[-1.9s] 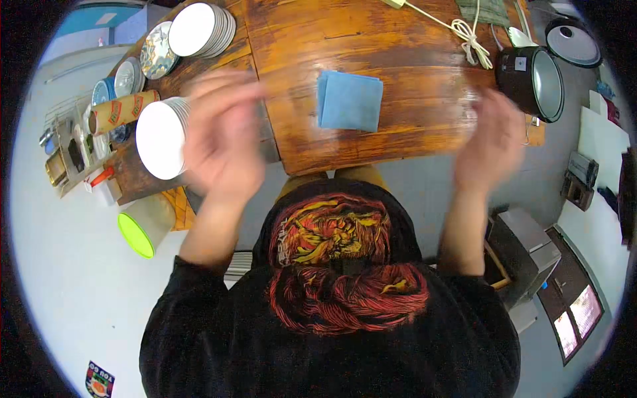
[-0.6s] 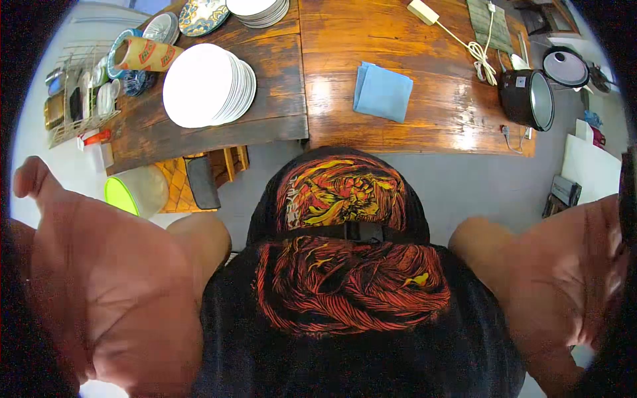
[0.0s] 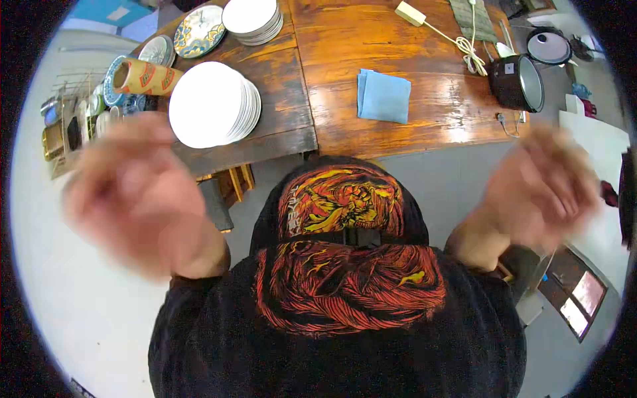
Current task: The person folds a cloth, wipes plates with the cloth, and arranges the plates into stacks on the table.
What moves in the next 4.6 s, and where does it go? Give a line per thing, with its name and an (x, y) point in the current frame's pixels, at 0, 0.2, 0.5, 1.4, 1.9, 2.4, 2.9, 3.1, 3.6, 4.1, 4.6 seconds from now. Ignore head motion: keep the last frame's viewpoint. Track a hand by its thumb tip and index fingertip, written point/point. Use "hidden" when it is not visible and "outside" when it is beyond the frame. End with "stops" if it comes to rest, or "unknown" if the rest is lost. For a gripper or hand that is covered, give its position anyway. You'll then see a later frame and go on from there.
blue cloth: (384, 97) (384, 97) (384, 97) (381, 100) (372, 133) (310, 250) (290, 271) (280, 272) (262, 279) (273, 263) (289, 233)
left hand: (108, 213)/(97, 159) (263, 137)/(267, 122) (273, 197)/(272, 194) (335, 228)/(337, 226) (344, 246)/(350, 240) (267, 295)/(288, 264) (282, 321)/(270, 299) (278, 322)/(264, 306) (270, 316)/(257, 305) (279, 301)/(267, 289) (295, 276)/(284, 260)
right hand: (561, 175)/(569, 173) (418, 130)/(419, 110) (403, 180)/(402, 173) (395, 106)/(384, 102) (412, 161)/(381, 134) (347, 283)/(312, 258) (320, 299)/(292, 276) (311, 300)/(279, 278) (283, 296)/(251, 290) (299, 300)/(257, 282) (314, 266)/(278, 251)

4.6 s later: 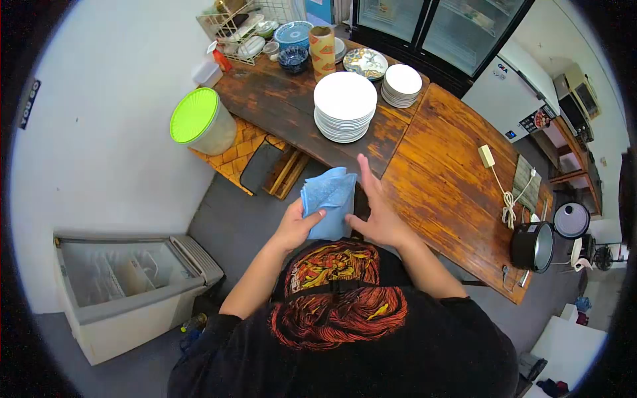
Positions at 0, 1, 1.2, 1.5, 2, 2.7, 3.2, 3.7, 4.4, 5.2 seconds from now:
blue cloth: (329, 202) (424, 192) (463, 212) (468, 219) stops
brown-framed eyeglasses: hidden hidden hidden hidden hidden hidden (427, 157) (392, 166) (243, 221) (285, 196)
left hand: (323, 213)/(326, 198) (411, 179)/(418, 166) (416, 139)/(422, 130) (446, 87)/(465, 73) (51, 129)/(111, 2) (64, 104)/(83, 76) (254, 123)/(233, 90) (329, 131)/(317, 120) (242, 232)/(239, 230) (275, 191)/(271, 187)
right hand: (350, 211)/(356, 164) (448, 194)/(448, 181) (480, 208)/(484, 198) (585, 250)/(589, 231) unknown

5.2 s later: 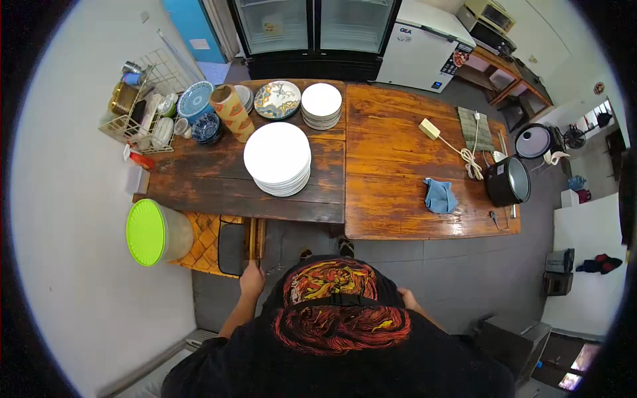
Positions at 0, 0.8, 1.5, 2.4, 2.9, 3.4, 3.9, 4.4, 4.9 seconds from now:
brown-framed eyeglasses: (271, 271) (271, 271) (272, 273) (457, 348) (466, 350) (431, 370) (413, 395) outside outside
left hand: (259, 272)/(254, 270) (258, 311)/(258, 313) (245, 291)/(243, 285) (412, 340)/(404, 331) (428, 348)/(422, 341) (386, 370)/(374, 361) outside outside outside
right hand: (394, 294)/(394, 298) (386, 302)/(385, 305) (393, 258)/(386, 251) (497, 319)/(492, 317) (502, 324)/(496, 320) (471, 342)/(473, 330) (464, 378)/(472, 362) (470, 391)/(483, 379) outside/(491, 393)

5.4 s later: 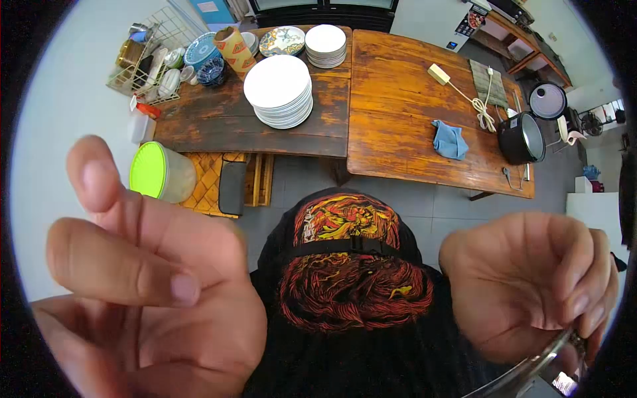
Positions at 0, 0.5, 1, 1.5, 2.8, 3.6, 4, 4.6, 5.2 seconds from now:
blue cloth: (450, 140) (450, 140) (450, 140) (450, 140) (439, 123) (282, 74) (247, 44) (291, 26) (431, 80)
brown-framed eyeglasses: (527, 370) (570, 361) hidden hidden hidden hidden hidden hidden hidden

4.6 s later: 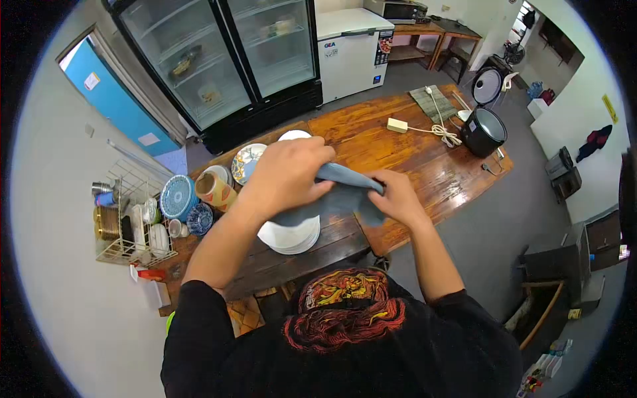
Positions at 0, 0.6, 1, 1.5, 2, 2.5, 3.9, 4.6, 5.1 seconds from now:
blue cloth: (336, 195) (413, 158) (409, 197) (403, 202) (416, 139) (403, 188) (401, 196) (405, 195) (413, 157)
left hand: (330, 179)/(325, 168) (373, 150)/(375, 145) (378, 227)/(379, 221) (369, 199)/(362, 191) (375, 144)/(376, 138) (378, 227)/(378, 225) (385, 199)/(384, 191) (394, 185)/(393, 183) (395, 158)/(394, 150)
right hand: (374, 194)/(365, 172) (451, 160)/(447, 154) (442, 214)/(439, 209) (423, 190)/(425, 184) (451, 142)/(450, 138) (446, 202)/(441, 199) (428, 199)/(428, 203) (413, 209)/(412, 210) (430, 160)/(430, 159)

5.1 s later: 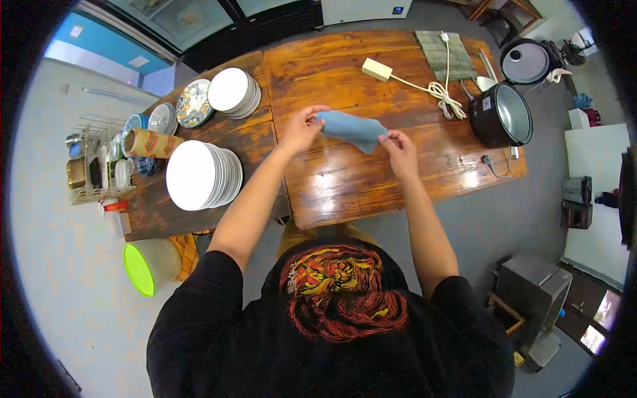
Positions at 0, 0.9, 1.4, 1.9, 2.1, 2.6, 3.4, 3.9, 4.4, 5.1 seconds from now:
blue cloth: (352, 129) (338, 183) (336, 186) (336, 186) (336, 186) (336, 186) (227, 165) (203, 182) (213, 192) (227, 155)
large white plate: (190, 175) (190, 175) (190, 175) (190, 175) (190, 175) (190, 175) (190, 175) (202, 172) (193, 177) (184, 187)
left hand: (324, 125)/(327, 113) (313, 205)/(314, 198) (135, 300)/(113, 298) unknown
right hand: (383, 139)/(385, 136) (367, 199)/(371, 198) (560, 189)/(564, 180) unknown

